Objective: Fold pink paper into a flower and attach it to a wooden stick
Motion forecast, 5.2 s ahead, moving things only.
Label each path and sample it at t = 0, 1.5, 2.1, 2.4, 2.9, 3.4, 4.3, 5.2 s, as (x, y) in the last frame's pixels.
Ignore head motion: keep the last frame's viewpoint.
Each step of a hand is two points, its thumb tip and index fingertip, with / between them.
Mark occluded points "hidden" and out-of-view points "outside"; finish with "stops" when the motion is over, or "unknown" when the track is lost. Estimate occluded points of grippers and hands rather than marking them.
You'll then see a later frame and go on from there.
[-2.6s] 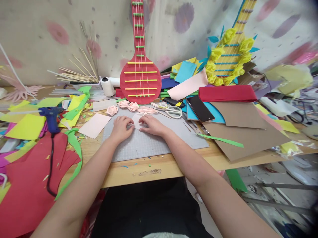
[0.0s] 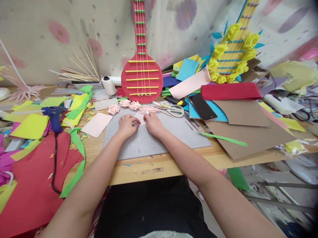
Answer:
left hand: (137, 125)/(139, 124) (139, 125)/(142, 117) (137, 127)/(140, 122) (132, 124)/(137, 124) (138, 128)/(138, 127) (137, 128)/(138, 127) (139, 126)/(138, 126) (143, 125)/(140, 125)

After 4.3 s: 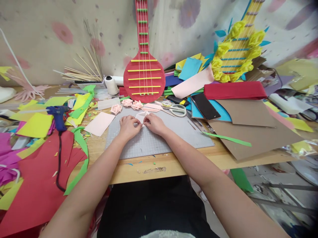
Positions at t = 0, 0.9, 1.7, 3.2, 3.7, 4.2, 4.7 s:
left hand: (141, 125)/(140, 125) (145, 125)/(142, 124) (137, 124)/(140, 125) (143, 127)/(142, 123) (143, 126)/(143, 123) (139, 123)/(142, 123) (133, 123)/(141, 114)
right hand: (145, 123)/(144, 123) (149, 123)/(146, 122) (145, 123)/(144, 123) (147, 123)/(144, 121) (145, 124)/(143, 121) (143, 126)/(143, 120) (149, 119)/(148, 116)

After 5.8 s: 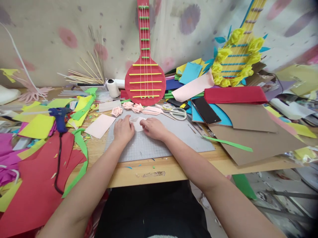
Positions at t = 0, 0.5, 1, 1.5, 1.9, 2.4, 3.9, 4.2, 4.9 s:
small pale pink paper piece: (138, 124) (138, 123) (142, 120) (142, 120) (142, 120) (142, 120) (141, 121) (142, 121) (145, 122)
left hand: (132, 124)/(130, 117) (129, 129)/(134, 119) (136, 125)/(137, 120) (136, 123)/(133, 116) (136, 123)/(133, 113) (137, 124)/(138, 122) (130, 118)/(129, 115) (134, 122)/(133, 116) (142, 117)/(144, 115)
right hand: (146, 129)/(141, 126) (145, 128)/(141, 125) (150, 124)/(148, 121) (147, 122)/(148, 119) (148, 122)/(148, 121) (148, 121)/(146, 121) (152, 120)/(152, 117) (153, 119)/(154, 116) unknown

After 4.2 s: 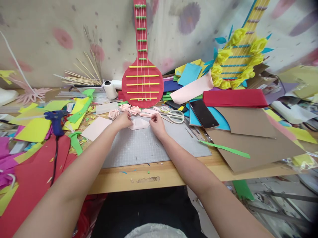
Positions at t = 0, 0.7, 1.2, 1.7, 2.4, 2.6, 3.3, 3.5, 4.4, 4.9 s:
small pale pink paper piece: (140, 124) (142, 124) (144, 129) (141, 121) (138, 122) (140, 123) stops
left hand: (132, 125)/(131, 118) (139, 119)/(141, 117) (141, 124)/(145, 120) (138, 126)/(141, 119) (134, 130)/(133, 119) (135, 129)/(136, 122) (137, 125)/(135, 120) (137, 125)/(134, 119) (137, 125)/(132, 120) (138, 125)/(139, 125)

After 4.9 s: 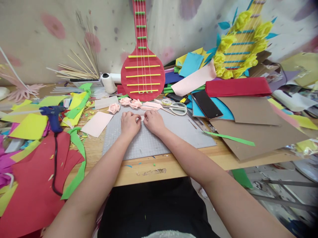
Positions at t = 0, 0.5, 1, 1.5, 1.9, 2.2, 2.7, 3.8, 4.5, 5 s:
left hand: (140, 119)/(141, 119) (137, 120)/(141, 119) (136, 121)/(133, 113) (134, 118)/(135, 118) (138, 118)/(135, 117) (137, 119)/(136, 116) (140, 121)/(139, 114) (133, 123)/(136, 123) (134, 110)/(131, 111) (136, 112)/(136, 113)
right hand: (145, 118)/(145, 117) (149, 119)/(146, 117) (152, 116)/(148, 114) (147, 113)/(148, 114) (146, 114)/(145, 114) (143, 119)/(142, 116) (144, 118)/(143, 116) (145, 121)/(145, 121) (142, 117)/(144, 113) (142, 119)/(145, 113)

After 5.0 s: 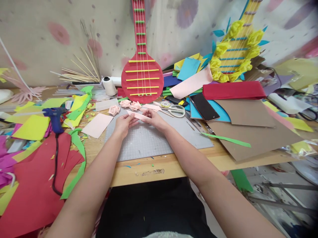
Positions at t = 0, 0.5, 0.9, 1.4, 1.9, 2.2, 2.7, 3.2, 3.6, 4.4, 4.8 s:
right hand: (141, 120)/(144, 115) (140, 119)/(144, 116) (141, 120)/(144, 116) (140, 121)/(144, 116) (139, 120)/(144, 116) (139, 120)/(144, 117) (137, 121)/(143, 117) (135, 120)/(140, 120) (137, 117)/(139, 120) (139, 117)/(139, 116) (138, 118)/(142, 120)

